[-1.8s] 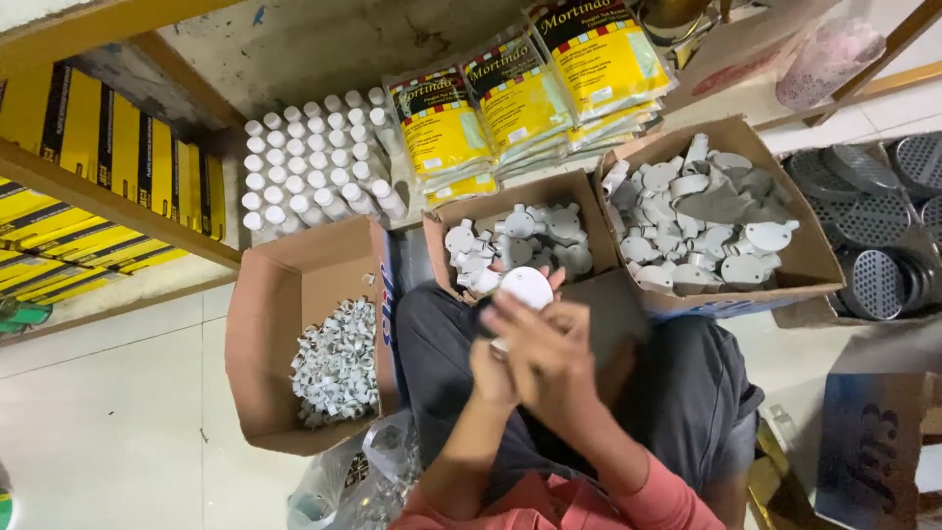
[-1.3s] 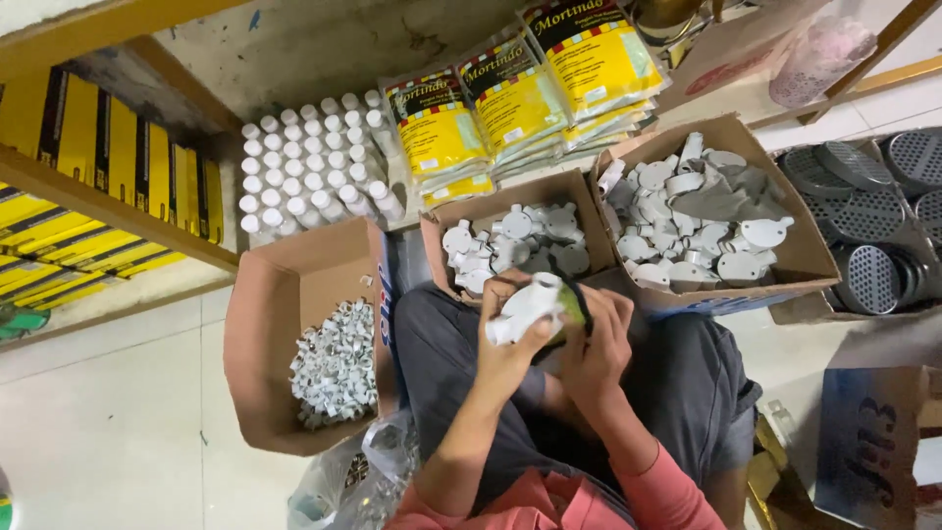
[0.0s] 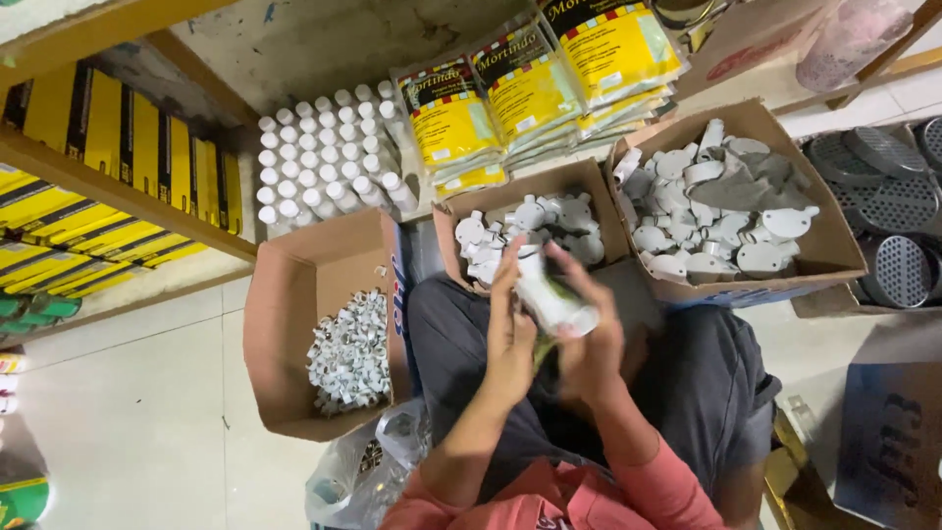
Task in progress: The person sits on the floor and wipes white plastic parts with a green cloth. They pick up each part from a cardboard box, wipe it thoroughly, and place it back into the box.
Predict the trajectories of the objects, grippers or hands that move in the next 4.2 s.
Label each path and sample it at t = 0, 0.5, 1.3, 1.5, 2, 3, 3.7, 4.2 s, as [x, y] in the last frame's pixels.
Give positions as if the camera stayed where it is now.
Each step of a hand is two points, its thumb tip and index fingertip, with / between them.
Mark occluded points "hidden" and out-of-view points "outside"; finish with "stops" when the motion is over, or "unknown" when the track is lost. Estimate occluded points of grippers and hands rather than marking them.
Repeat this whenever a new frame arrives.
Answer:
green cloth with black edging: [546, 342] [577, 272] [563, 291] [530, 313] [558, 321] [646, 335] [680, 312] [704, 323]
white round plastic junction box: [551, 299] [549, 310] [530, 299] [515, 281] [535, 270] [524, 247] stops
white round plastic junction box: [667, 268] [667, 268] [667, 268] [667, 268] [667, 268] [667, 268] [675, 259] [607, 254]
left hand: [527, 315]/[531, 259] [562, 308]/[534, 276] [514, 287]/[503, 274] [503, 245]/[481, 254] [524, 246]/[486, 233] [655, 257]/[655, 258] [674, 282]/[674, 245] [595, 242]/[592, 229]
right hand: [555, 328]/[567, 261] [595, 306]/[592, 261] [552, 320]/[578, 267] [535, 317]/[533, 297] [588, 303]/[574, 286] [672, 339]/[666, 327] [718, 331]/[694, 328] [707, 337]/[715, 327]

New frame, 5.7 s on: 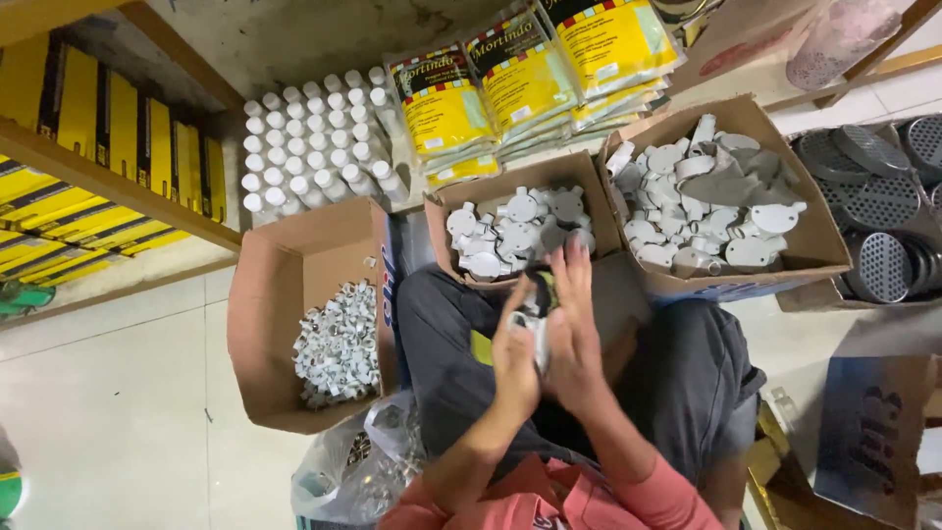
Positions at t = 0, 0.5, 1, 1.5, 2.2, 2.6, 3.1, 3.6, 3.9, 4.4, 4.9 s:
green cloth with black edging: [533, 294] [573, 286] [569, 333] [582, 302] [530, 304] [531, 301] [549, 302] [537, 299] [545, 272] [548, 297] [536, 301]
white round plastic junction box: [531, 327] [539, 348] [543, 312] [552, 311] [530, 331] [531, 328] [509, 273] [507, 280] [514, 265] [519, 294] [506, 272]
left hand: [521, 332]/[530, 284] [512, 324]/[541, 302] [487, 351]/[501, 261] [530, 341]/[538, 284] [507, 319]/[513, 300] [534, 325]/[518, 298] [482, 280]/[488, 258] [477, 294]/[474, 251] [484, 280]/[495, 261] [490, 293]/[495, 285] [489, 271]/[478, 262]
right hand: [561, 318]/[557, 254] [535, 348]/[516, 281] [536, 348]/[534, 344] [587, 316]/[591, 265] [526, 331]/[525, 266] [533, 312]/[528, 257] [509, 356]/[505, 299] [525, 318]/[530, 264] [495, 309]/[493, 258] [548, 267]/[555, 268] [540, 257]/[540, 252]

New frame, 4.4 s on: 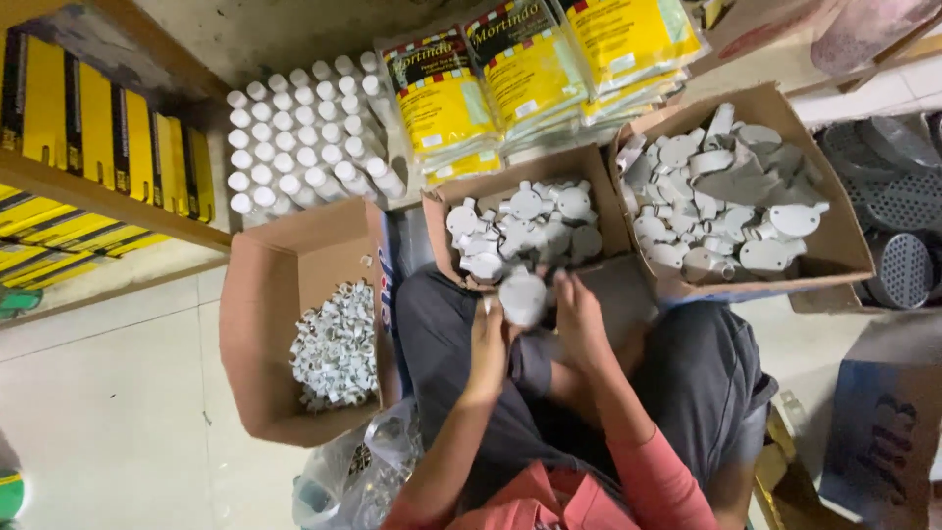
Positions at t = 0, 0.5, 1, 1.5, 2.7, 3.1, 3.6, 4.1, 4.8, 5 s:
green cloth with black edging: [553, 302] [541, 305] [568, 291] [664, 291] [642, 315] [650, 323] [665, 296] [716, 324] [601, 319] [586, 328]
white round plastic junction box: [523, 296] [509, 270] [521, 253] [531, 259] stops
white round plastic junction box: hidden hidden hidden hidden hidden hidden [696, 165] [612, 234] [542, 316] [516, 302]
gray rag: [743, 181] [743, 181] [743, 181] [754, 173] [825, 510] hidden hidden hidden [789, 514] [789, 514]
left hand: [493, 299]/[498, 289] [491, 271]/[480, 261] [541, 254]/[539, 240] [732, 193]/[757, 166] [776, 504]/[801, 496] [762, 274]/[771, 265] [698, 180]/[698, 153] [583, 224]/[608, 206] [537, 331]/[534, 286] [503, 331]/[491, 288]
right hand: [555, 272]/[561, 271] [546, 259]/[545, 253] [586, 275]/[582, 262] [709, 246]/[706, 239] [657, 323]/[657, 311] [673, 330]/[672, 330] [719, 318]/[690, 312] [723, 358]/[717, 364] [564, 359]/[567, 305] [522, 394]/[509, 338]

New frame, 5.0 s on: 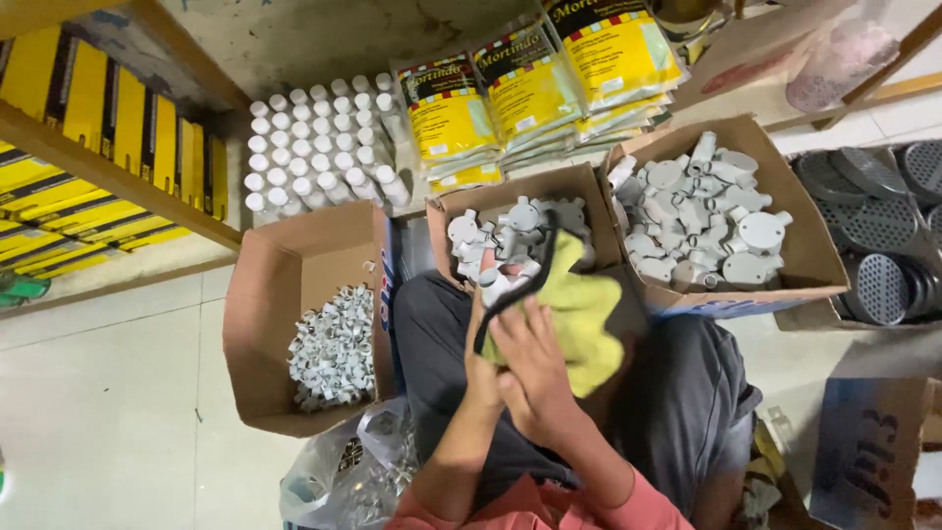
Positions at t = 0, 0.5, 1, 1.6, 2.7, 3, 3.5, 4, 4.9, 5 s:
green cloth with black edging: [567, 312] [508, 299] [530, 321] [545, 299] [520, 337] [523, 334] [503, 308] [491, 339] [520, 363] [516, 357]
white round plastic junction box: [503, 291] [511, 317] [520, 345] [518, 309] [521, 408] [523, 396] [503, 349] [511, 395] [497, 379] [497, 381]
left hand: [490, 317]/[481, 280] [500, 331]/[503, 289] [493, 348]/[508, 302] [502, 298]/[519, 278] [481, 307]/[519, 270] [460, 312]/[488, 296] [462, 294]/[500, 317] [472, 320]/[498, 292] [478, 301]/[502, 305] [462, 308]/[498, 305]
right hand: [505, 374]/[495, 321] [513, 367]/[501, 302] [551, 317]/[531, 299] [535, 294]/[538, 301] [549, 321]/[508, 319] [540, 315]/[527, 347] [538, 330]/[516, 307] [530, 383]/[485, 322] [533, 422]/[503, 416] [542, 415]/[510, 394]

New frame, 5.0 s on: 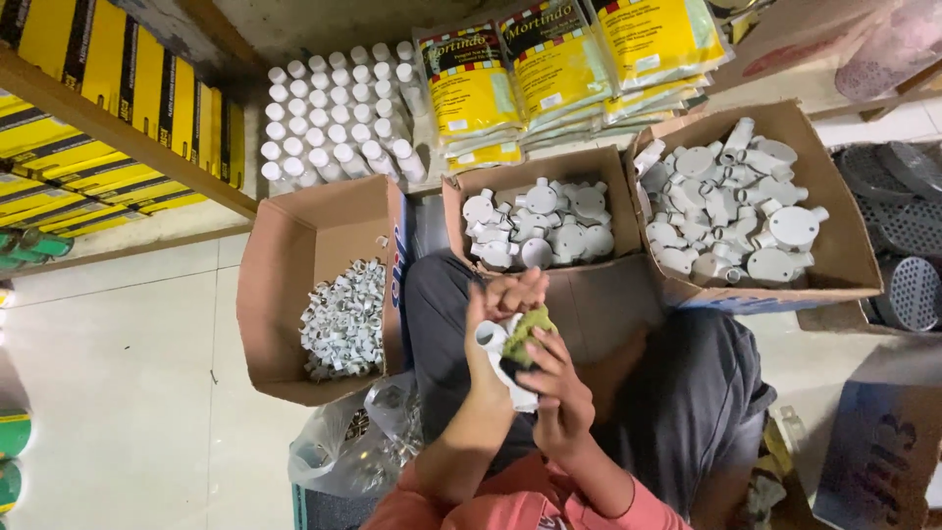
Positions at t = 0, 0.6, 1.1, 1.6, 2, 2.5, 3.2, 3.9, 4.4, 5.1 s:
green cloth with black edging: [527, 342] [526, 334] [535, 294] [546, 296] [557, 272] [600, 308] [683, 313] [731, 317] [539, 301] [572, 283]
white round plastic junction box: [505, 361] [502, 356] [521, 313] [535, 259] [530, 242] [534, 249] stops
white round plastic junction box: [795, 225] [795, 225] [795, 225] [795, 225] [795, 225] [795, 225] [795, 225] [692, 208] [535, 266] [540, 313]
left hand: [474, 288]/[511, 287] [499, 278]/[517, 307] [472, 282]/[512, 287] [506, 218]/[519, 216] [541, 217]/[533, 203] [607, 300]/[603, 296] [760, 221]/[759, 205] [674, 183]/[694, 172] [501, 268]/[520, 239] [511, 295]/[531, 272]
right hand: [550, 402]/[518, 378] [538, 403]/[507, 365] [539, 305]/[531, 296] [566, 254]/[567, 266] [590, 240]/[599, 249] [630, 309]/[651, 258] [699, 323]/[704, 304] [780, 316]/[782, 302] [530, 312]/[534, 301] [554, 285]/[556, 262]

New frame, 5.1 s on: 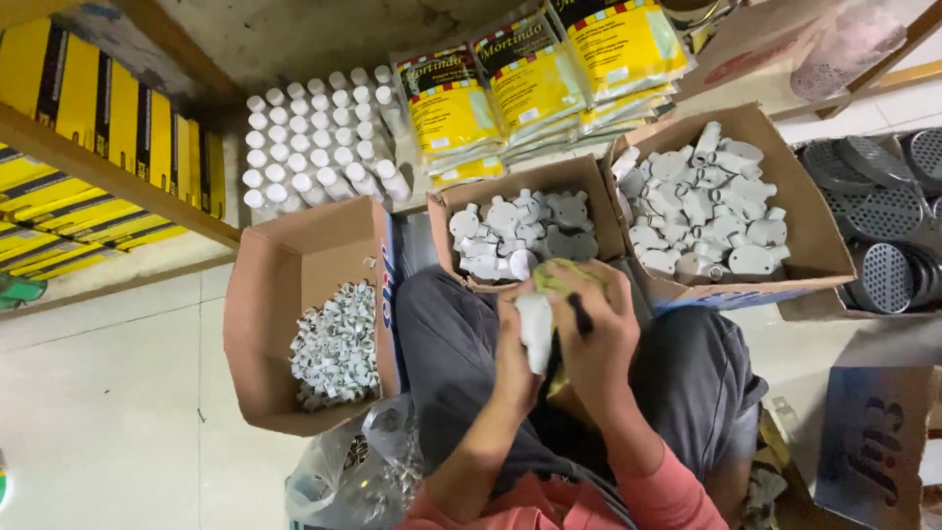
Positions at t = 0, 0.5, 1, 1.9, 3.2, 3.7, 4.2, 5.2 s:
green cloth with black edging: [565, 294] [569, 304] [536, 333] [562, 318] [539, 332] [539, 311] [551, 312] [540, 297]
white round plastic junction box: [534, 327] [534, 325] [512, 296] [522, 331] [524, 289] [508, 284] [512, 280] [519, 249]
left hand: [505, 310]/[523, 286] [501, 307]/[527, 292] [475, 296]/[491, 268] [513, 311]/[505, 257] [467, 292]/[495, 252] [458, 294]/[482, 260] [457, 267]/[497, 255] [485, 215]/[493, 243]
right hand: [548, 298]/[548, 275] [565, 315]/[565, 290] [538, 343]/[543, 313] [540, 340]/[551, 306] [550, 351]/[524, 337] [542, 324]/[549, 292] [522, 335]/[496, 311] [554, 276]/[555, 266]

